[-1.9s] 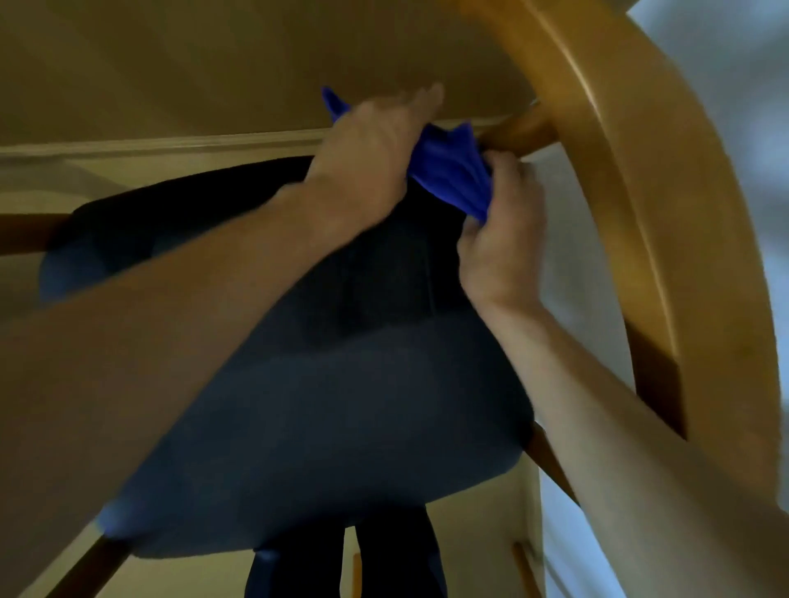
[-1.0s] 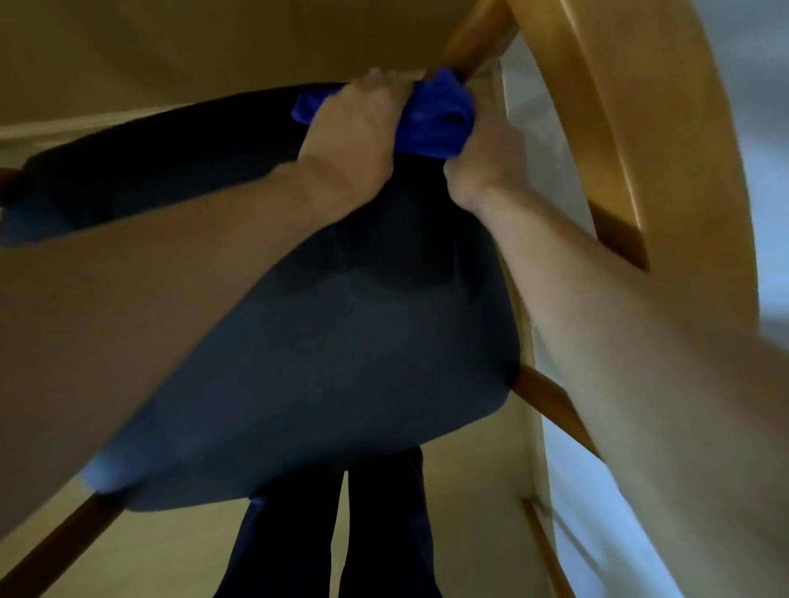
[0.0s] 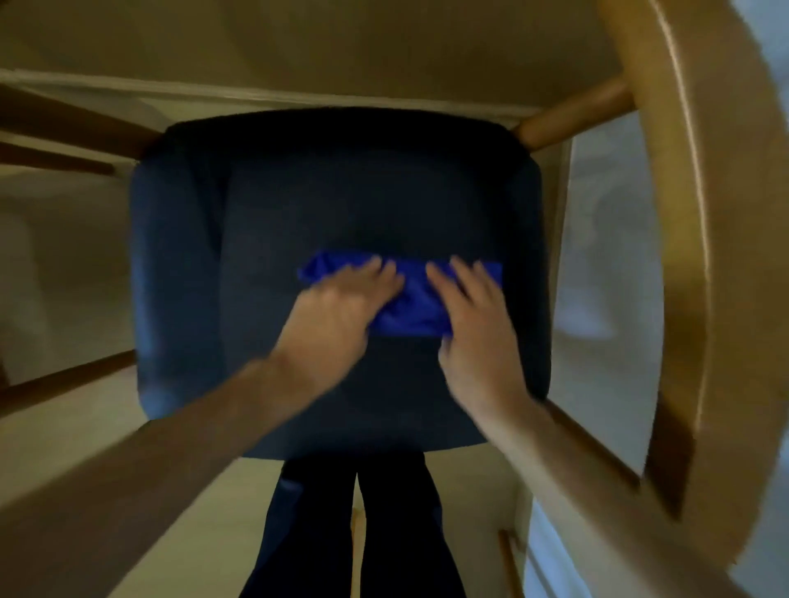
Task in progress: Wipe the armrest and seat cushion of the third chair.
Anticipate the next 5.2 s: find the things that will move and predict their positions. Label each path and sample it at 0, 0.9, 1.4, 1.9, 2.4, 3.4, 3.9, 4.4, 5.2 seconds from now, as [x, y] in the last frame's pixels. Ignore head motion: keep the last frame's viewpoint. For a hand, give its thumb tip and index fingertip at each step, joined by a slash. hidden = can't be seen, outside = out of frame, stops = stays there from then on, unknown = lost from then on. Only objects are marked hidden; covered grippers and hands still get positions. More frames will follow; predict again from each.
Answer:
blue cleaning cloth: [407, 297] [237, 359] [147, 208] [125, 163] [199, 286] [130, 275] [198, 365] [256, 372] [229, 385]
left hand: [345, 321]/[386, 283] [206, 398]/[209, 326] [117, 257]/[101, 201] [77, 191]/[80, 159] [188, 334]/[169, 278] [114, 332]/[102, 282] [212, 438]/[160, 386] [279, 437]/[252, 390] [246, 444]/[206, 395]
right hand: [449, 336]/[438, 267] [299, 355]/[244, 316] [205, 195]/[138, 160] [172, 147]/[134, 113] [252, 253]/[182, 228] [166, 244]/[95, 217] [222, 329]/[166, 327] [268, 352]/[235, 358] [264, 353]/[203, 349]

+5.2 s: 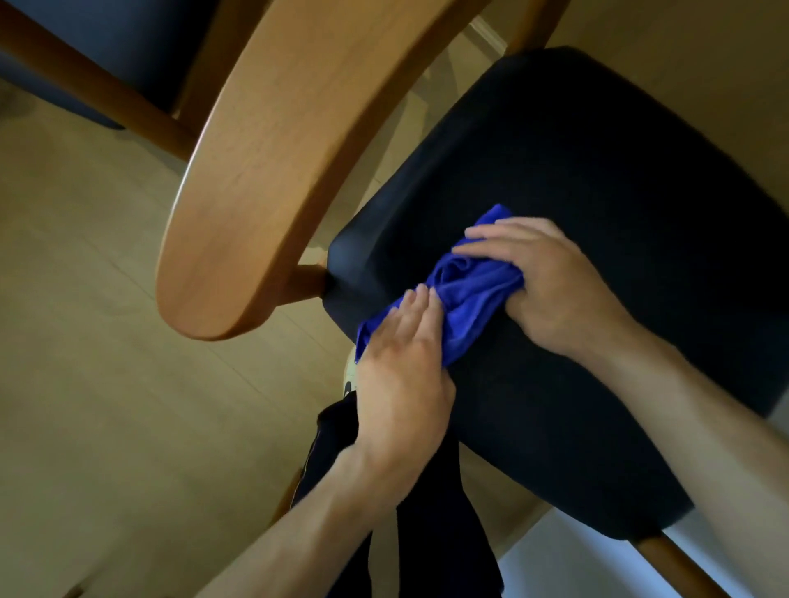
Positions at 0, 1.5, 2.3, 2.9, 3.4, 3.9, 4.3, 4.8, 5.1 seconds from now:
blue cleaning cloth: [459, 293] [396, 327] [514, 340] [609, 443] [510, 322] [707, 442] [721, 428] [745, 480] [715, 470]
left hand: [431, 357]/[436, 286] [376, 414]/[364, 341] [466, 421]/[484, 371] [574, 511]/[585, 463] [484, 415]/[490, 383] [615, 442]/[669, 418] [683, 402]/[739, 406] [684, 435]/[758, 443] [694, 445]/[762, 468]
right hand: [508, 290]/[459, 245] [426, 307]/[384, 284] [556, 331]/[509, 298] [660, 451]/[607, 403] [550, 320]/[505, 294] [749, 480]/[762, 434] [679, 483]/[759, 464] [706, 525]/outside [632, 498]/[733, 511]

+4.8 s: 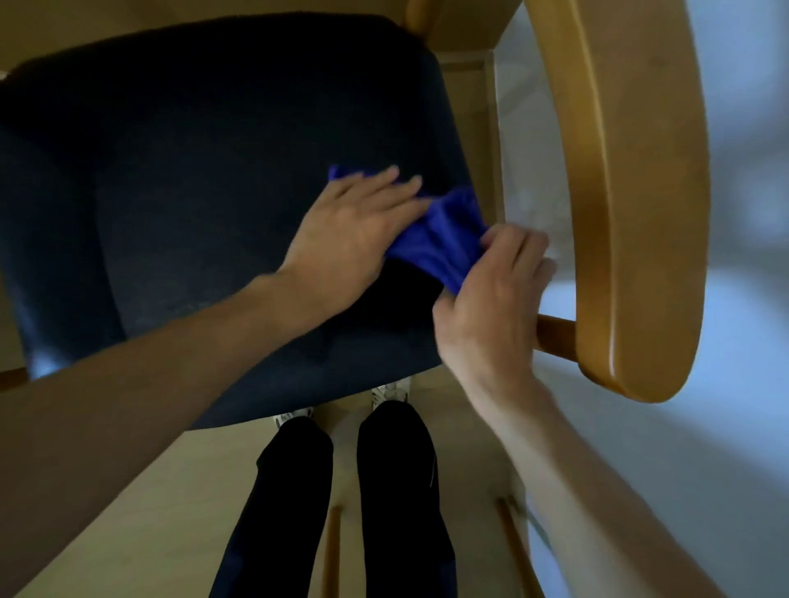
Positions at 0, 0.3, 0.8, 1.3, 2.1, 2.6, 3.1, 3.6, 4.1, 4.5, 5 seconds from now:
blue cleaning cloth: [432, 232] [431, 242] [446, 303] [283, 359] [345, 340] [7, 395] [192, 332] outside [79, 331] outside outside
left hand: [373, 244]/[418, 197] [393, 242]/[446, 209] [398, 304]/[446, 278] [240, 370]/[291, 339] [295, 347]/[344, 333] outside [136, 374]/[169, 331] [7, 488]/outside [44, 387]/[40, 339] outside outside
right hand: [444, 290]/[488, 232] [418, 316]/[473, 254] [434, 375]/[475, 317] [275, 433]/[315, 369] [343, 410]/[376, 353] [16, 485]/[32, 406] [254, 380]/[237, 323] outside [173, 365]/[81, 274] outside outside

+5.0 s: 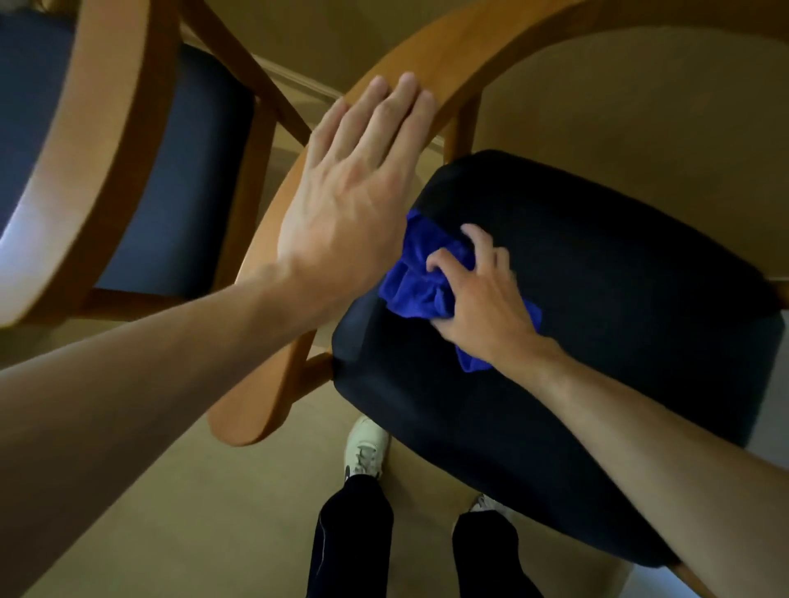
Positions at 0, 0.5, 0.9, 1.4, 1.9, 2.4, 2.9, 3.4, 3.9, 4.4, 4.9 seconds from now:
blue cleaning cloth: [429, 281] [450, 213] [434, 279] [390, 375] [488, 226] [589, 183] [519, 294] [470, 404] [630, 245] [715, 227] [612, 437]
left hand: [389, 189]/[420, 87] [410, 190]/[424, 95] [408, 199]/[424, 88] [415, 194]/[424, 90] [410, 191]/[430, 87] [404, 195]/[426, 92] [406, 190]/[426, 88] [457, 284]/[534, 229] [441, 358]/[490, 245] [443, 360]/[491, 245] [445, 356]/[494, 251]
right hand: [428, 320]/[434, 268] [449, 247]/[445, 190] [446, 299]/[420, 235] [371, 409]/[350, 352] [482, 271]/[481, 225] [576, 205]/[587, 163] [528, 318]/[524, 264] [473, 446]/[446, 391] [604, 281]/[614, 238] [711, 254]/[714, 211] [644, 468]/[617, 421]

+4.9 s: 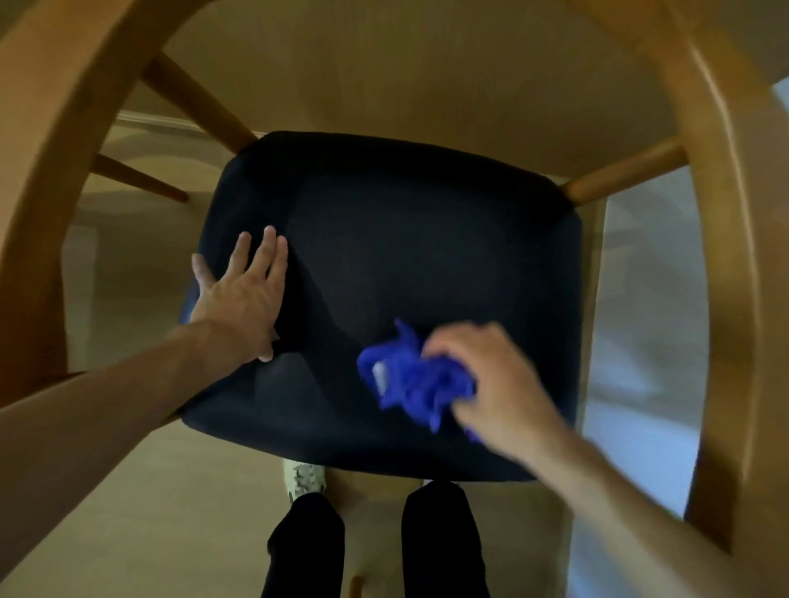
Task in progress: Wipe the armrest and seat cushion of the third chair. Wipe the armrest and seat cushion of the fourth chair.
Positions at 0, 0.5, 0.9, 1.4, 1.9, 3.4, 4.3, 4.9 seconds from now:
blue cleaning cloth: [419, 376] [469, 371] [567, 262] [302, 325] [311, 179] hidden hidden hidden
left hand: [275, 353]/[281, 231] [371, 393]/[405, 291] [362, 387]/[395, 298] [228, 452]/[220, 371] [223, 431]/[204, 356] unknown
right hand: [451, 395]/[423, 359] [463, 407]/[467, 357] [552, 284]/[571, 249] [294, 357]/[301, 303] [302, 194]/[305, 167] unknown

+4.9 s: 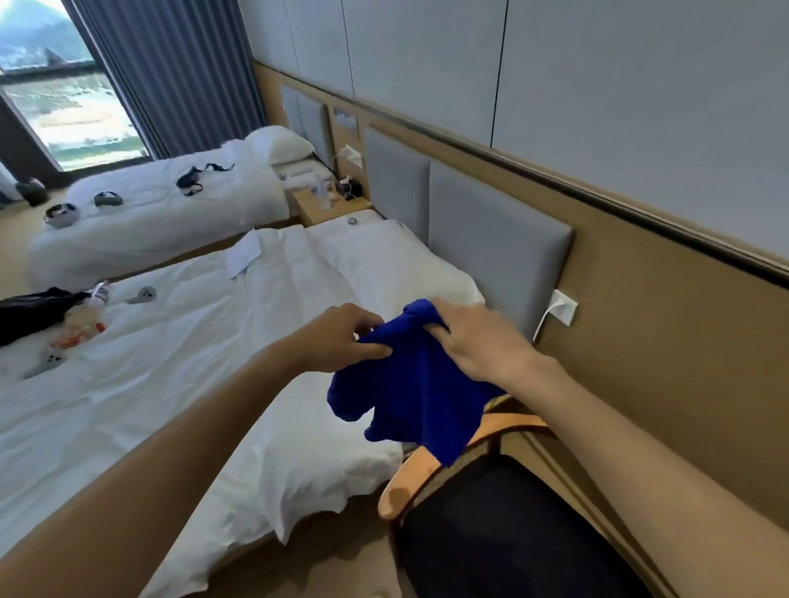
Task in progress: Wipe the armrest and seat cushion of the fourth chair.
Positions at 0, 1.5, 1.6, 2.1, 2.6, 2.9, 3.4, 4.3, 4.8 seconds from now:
blue cleaning cloth: [417, 382] [409, 477] [403, 482] [403, 480] [389, 495] [408, 471] [416, 460] [459, 441] [502, 421]
left hand: [388, 341]/[394, 336] [410, 487]/[387, 457] [403, 503]/[385, 464] [404, 519]/[380, 465] [385, 534]/[364, 485] [380, 533]/[358, 482] [392, 532]/[374, 476] [429, 486]/[410, 434] [471, 446]/[458, 421]
right hand: [427, 315]/[424, 315] [417, 493]/[395, 468] [419, 490]/[393, 468] [400, 516]/[382, 488] [396, 527]/[368, 493] [425, 487]/[407, 459] [430, 470]/[420, 446] [474, 443]/[463, 418] [514, 429]/[512, 412]

